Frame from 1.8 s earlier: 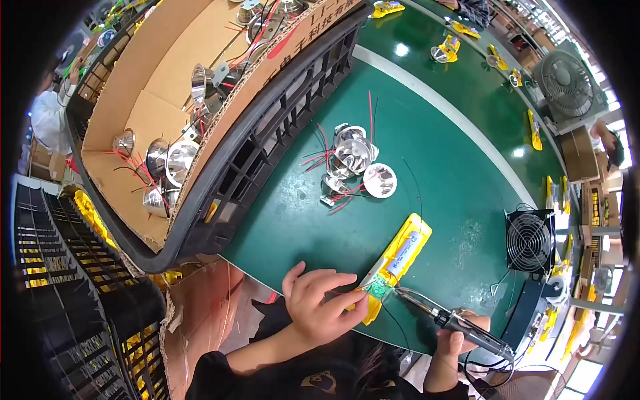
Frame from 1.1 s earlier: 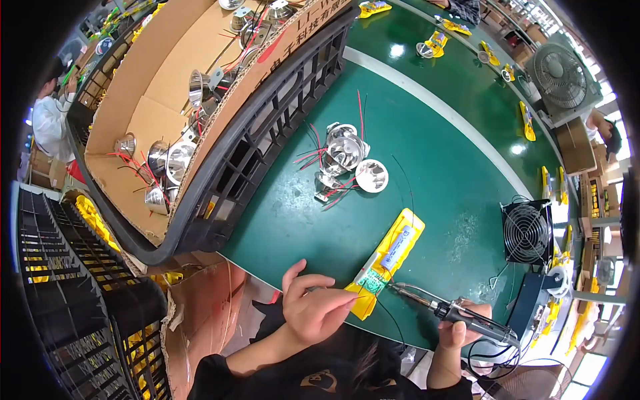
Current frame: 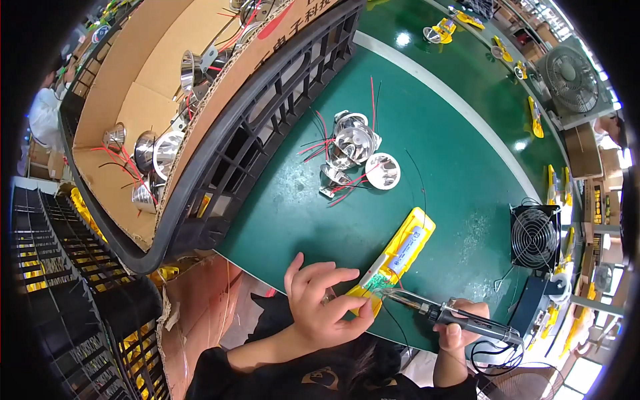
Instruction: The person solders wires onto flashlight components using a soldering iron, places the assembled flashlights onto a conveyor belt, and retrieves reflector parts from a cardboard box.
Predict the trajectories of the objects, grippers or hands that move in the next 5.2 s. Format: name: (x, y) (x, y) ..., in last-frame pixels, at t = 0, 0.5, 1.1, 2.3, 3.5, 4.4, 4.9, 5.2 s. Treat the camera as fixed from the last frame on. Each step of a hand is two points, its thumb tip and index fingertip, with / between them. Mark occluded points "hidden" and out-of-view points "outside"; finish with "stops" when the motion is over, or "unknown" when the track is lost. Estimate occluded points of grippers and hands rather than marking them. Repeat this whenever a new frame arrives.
black soldering iron: (457, 318) (457, 319) (476, 328) (468, 328) (479, 331) (486, 321) (484, 325) (487, 328)
yellow flashlight body: (395, 260) (395, 260) (392, 260) (464, 83) (467, 50) stops
yellow flashlight body: (535, 116) (535, 116) (535, 116) (535, 116) (500, 173) (426, 264) stops
silver reflector with wires: (328, 295) (329, 294) hidden hidden (463, 66) stops
silver reflector with wires: hidden hidden hidden hidden hidden (347, 121) (354, 122) (339, 284)
left hand: (363, 300)/(358, 307) (363, 299)/(357, 306) (360, 298)/(361, 299) (476, 115)/(466, 96) (470, 214)/(473, 185) (372, 103)/(370, 107) (392, 122)/(383, 107) (364, 278)/(358, 275)
right hand: (449, 327)/(452, 310) (455, 329)/(452, 314) (481, 338)/(483, 322) (468, 334)/(468, 330) (474, 325)/(476, 323) (488, 320)/(487, 318) (488, 322)/(488, 321) (490, 325)/(489, 323)

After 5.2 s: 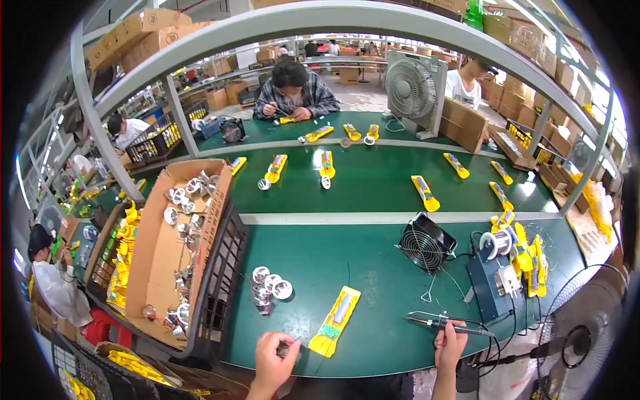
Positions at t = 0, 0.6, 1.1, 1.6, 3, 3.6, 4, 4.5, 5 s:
black soldering iron: (450, 326) (444, 335) (399, 348) (390, 348) (396, 349) (429, 355) (406, 349) (394, 347) (394, 348)
left hand: (297, 343)/(289, 341) (314, 353)/(307, 352) (321, 348)/(315, 346) (325, 347)/(319, 345) (327, 349)/(320, 344) (324, 348)/(319, 347) stops
right hand: (449, 322)/(450, 322) (449, 332)/(449, 329) (390, 350)/(401, 345) (381, 350)/(398, 349) (388, 352)/(401, 349) (423, 356)/(427, 356) (396, 352)/(410, 346) (385, 350)/(397, 345) (384, 350)/(397, 348)

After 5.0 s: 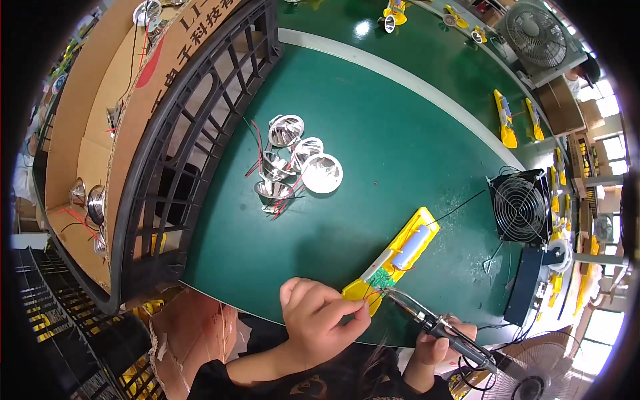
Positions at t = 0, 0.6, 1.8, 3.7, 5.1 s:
black soldering iron: (448, 334) (453, 334) hidden (473, 340) (441, 341)
yellow flashlight body: (394, 260) (394, 260) (456, 35) (422, 19) (422, 19)
silver reflector with wires: (273, 193) (273, 193) hidden (272, 284) (326, 302)
left hand: (354, 303)/(354, 307) (355, 302)/(354, 305) (462, 47)/(457, 32) (300, 284)/(298, 283) (357, 306)/(355, 307)
right hand: (444, 340)/(443, 328) (453, 340)/(457, 328) (465, 337)/(467, 331) (470, 330)/(477, 331) (432, 346)/(434, 335)

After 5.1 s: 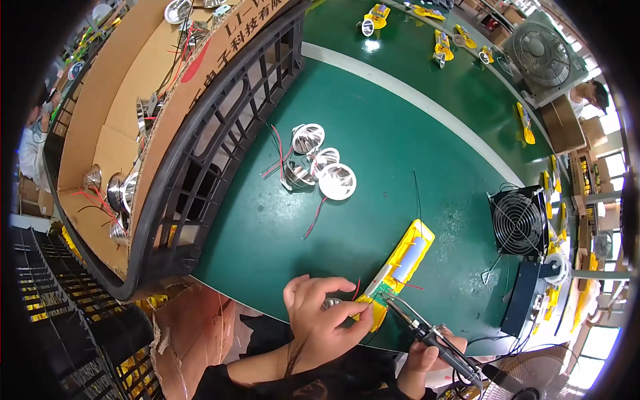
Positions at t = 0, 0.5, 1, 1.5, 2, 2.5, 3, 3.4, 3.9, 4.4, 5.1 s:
black soldering iron: (440, 345) (439, 344) (441, 343) (448, 344) (458, 347) (454, 347) (444, 342) (442, 342) (444, 342) (443, 342) (454, 351)
left hand: (363, 309)/(361, 309) (362, 308)/(359, 309) (364, 308)/(361, 308) (362, 308)/(358, 307) (347, 302)/(356, 301) (361, 311)/(362, 311) stops
right hand: (432, 349)/(433, 341) (434, 350)/(441, 338) (439, 350)/(436, 342) (449, 351)/(452, 341) (455, 352)/(459, 345) (456, 353)/(456, 344) (441, 351)/(443, 341) (439, 350)/(444, 342) (441, 351)/(442, 340) (443, 350)/(444, 340) (457, 360)/(456, 349)

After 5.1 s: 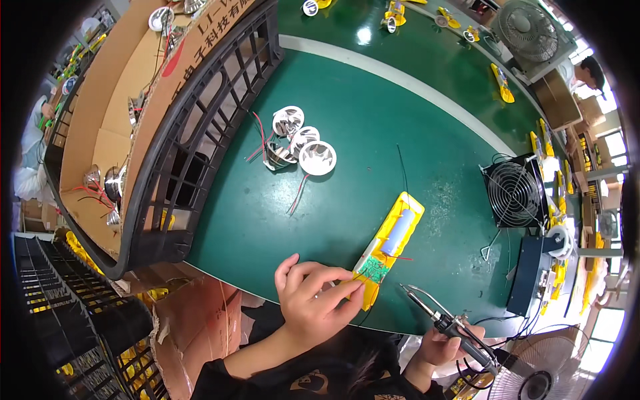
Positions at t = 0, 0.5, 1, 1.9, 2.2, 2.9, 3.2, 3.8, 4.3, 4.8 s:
black soldering iron: (456, 331) (474, 331) (466, 290) (484, 314) (481, 315) (482, 321) (484, 341) (449, 328) (443, 325) (443, 326)
yellow flashlight body: (387, 249) (386, 232) (431, 43) (423, 25) stops
yellow flashlight body: (502, 83) (502, 83) (502, 83) (465, 149) (396, 263) (395, 258) stops
silver reflector with wires: (326, 288) (340, 295) (389, 145) (413, 29) stops
silver reflector with wires: (305, 140) (305, 140) (305, 140) (305, 140) (305, 140) (271, 147) (305, 307) (343, 304) stops
left hand: (353, 288)/(353, 286) (361, 297)/(351, 275) (439, 62)/(427, 54) (435, 165)/(424, 164) (340, 283)/(333, 278) (275, 118)/(276, 109) (318, 286)/(333, 272) (360, 289)/(354, 294) stops
right hand: (459, 340)/(459, 330) (479, 336)/(472, 328) (479, 327)/(479, 320) (488, 325)/(480, 321) (482, 317)/(479, 316) (484, 321)/(477, 323) (490, 348)/(489, 338) (446, 334)/(445, 324) (439, 333)/(438, 326) (439, 327)/(436, 327)

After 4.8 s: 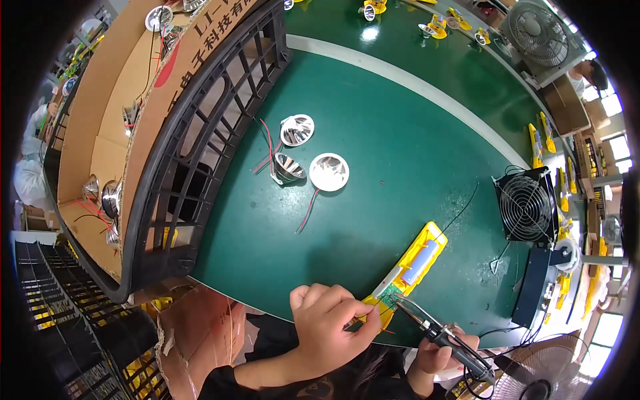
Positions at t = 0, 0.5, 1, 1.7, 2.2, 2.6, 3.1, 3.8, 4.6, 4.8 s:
black soldering iron: (450, 341) (450, 343) (462, 343) (465, 344) (456, 340) (456, 340) (456, 341) (462, 343) (479, 342) (483, 337)
yellow flashlight body: (407, 274) (407, 274) (407, 274) (407, 274) (407, 274) (407, 274) (407, 274) (407, 274) (413, 250) (440, 149)
silver reflector with wires: (354, 324) (354, 323) (349, 328) hidden hidden hidden hidden (357, 328) (368, 304) hidden
left hand: (370, 308)/(363, 314) (369, 308)/(364, 313) (366, 318)/(369, 308) (366, 323)/(370, 318) (371, 312)/(370, 315) (372, 313)/(371, 315) unknown
right hand: (446, 344)/(443, 341) (445, 349)/(448, 341) (470, 354)/(469, 346) (466, 353)/(464, 340) (454, 345)/(454, 336) (450, 348)/(456, 336) (453, 346)/(459, 338) (463, 352)/(463, 341) (482, 348)/(477, 336) (482, 340)/(477, 334)

